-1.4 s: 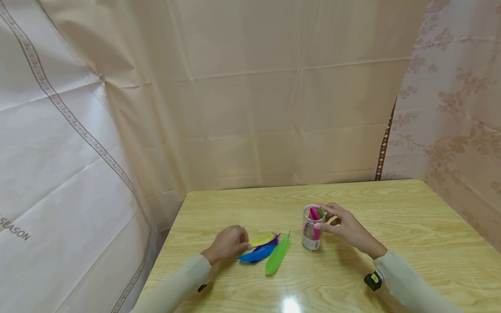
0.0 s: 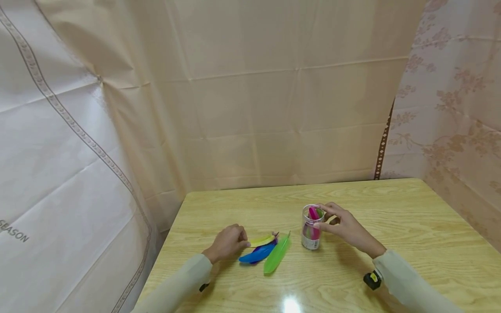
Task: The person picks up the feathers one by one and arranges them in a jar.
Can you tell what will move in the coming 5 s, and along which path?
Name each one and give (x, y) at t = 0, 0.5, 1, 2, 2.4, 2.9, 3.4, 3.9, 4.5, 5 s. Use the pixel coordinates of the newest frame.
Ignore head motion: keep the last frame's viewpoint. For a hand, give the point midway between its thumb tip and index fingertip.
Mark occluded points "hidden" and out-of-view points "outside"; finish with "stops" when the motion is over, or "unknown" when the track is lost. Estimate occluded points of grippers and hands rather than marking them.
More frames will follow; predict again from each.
yellow feather: (261, 241) (260, 237) (261, 232) (262, 216) (263, 210) (265, 204) (269, 198) (275, 195) (280, 193) (288, 197)
left hand: (249, 243) (249, 236) (249, 230) (250, 213) (251, 207) (252, 200) (255, 195) (261, 193) (265, 191) (272, 192)

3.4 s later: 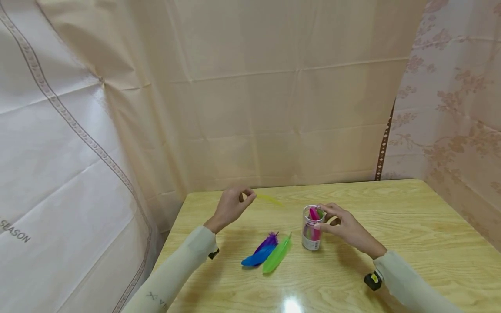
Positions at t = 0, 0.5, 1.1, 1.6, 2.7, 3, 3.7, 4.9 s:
yellow feather: (269, 199) (276, 195) (280, 193) (288, 197) (311, 215) (313, 217) (317, 224) (316, 232)
left hand: (256, 196) (261, 193) (266, 191) (272, 193) (302, 204) (307, 208) (317, 213) (289, 211)

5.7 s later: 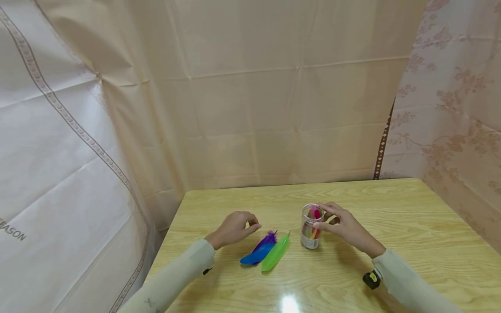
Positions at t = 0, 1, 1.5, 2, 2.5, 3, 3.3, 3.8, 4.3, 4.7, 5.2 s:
blue feather: (259, 254) (259, 254) (261, 253) (261, 252) (260, 243) (260, 240) (260, 237) (259, 229) (258, 221) (259, 215) (264, 206)
left hand: (261, 228) (248, 255) (249, 263) (248, 259) (246, 242) (246, 236) (246, 232) (244, 224) (242, 217) (242, 210) (247, 203)

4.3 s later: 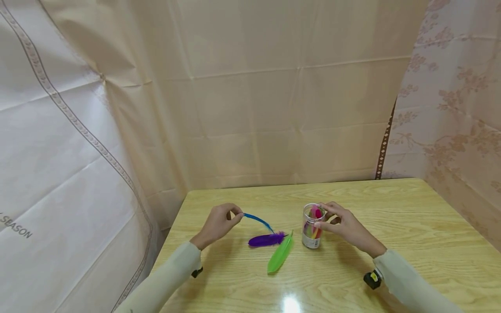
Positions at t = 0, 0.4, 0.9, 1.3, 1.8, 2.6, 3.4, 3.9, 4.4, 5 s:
blue feather: (259, 220) (260, 214) (265, 205) (268, 203) (273, 197) (285, 192) (299, 199) (310, 209) (314, 216) (317, 223)
left hand: (244, 216) (244, 209) (248, 202) (251, 199) (256, 194) (267, 187) (283, 191) (297, 199) (306, 207) (312, 209)

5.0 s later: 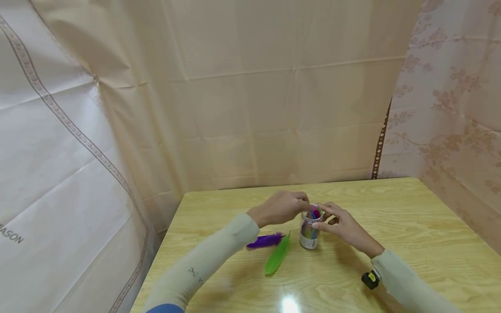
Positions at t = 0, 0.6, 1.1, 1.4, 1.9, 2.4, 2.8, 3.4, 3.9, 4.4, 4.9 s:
purple feather: (265, 241) (265, 241) (265, 241) (265, 241) (265, 241) (265, 241) (264, 241) (264, 241) (265, 242) (265, 239) (264, 231)
left hand: (309, 209) (303, 204) (283, 210) (273, 213) (261, 224) (254, 236) (253, 240) (252, 245) (250, 244) (251, 237) (251, 228)

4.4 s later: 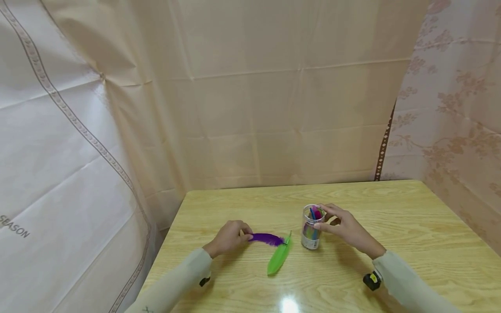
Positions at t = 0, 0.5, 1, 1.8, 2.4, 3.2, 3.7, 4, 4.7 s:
purple feather: (268, 238) (267, 230) (266, 224) (266, 211) (269, 204) (278, 199) (285, 198) (290, 200) (299, 204)
left hand: (253, 236) (253, 227) (252, 221) (250, 209) (252, 201) (259, 195) (267, 196) (272, 196) (283, 198)

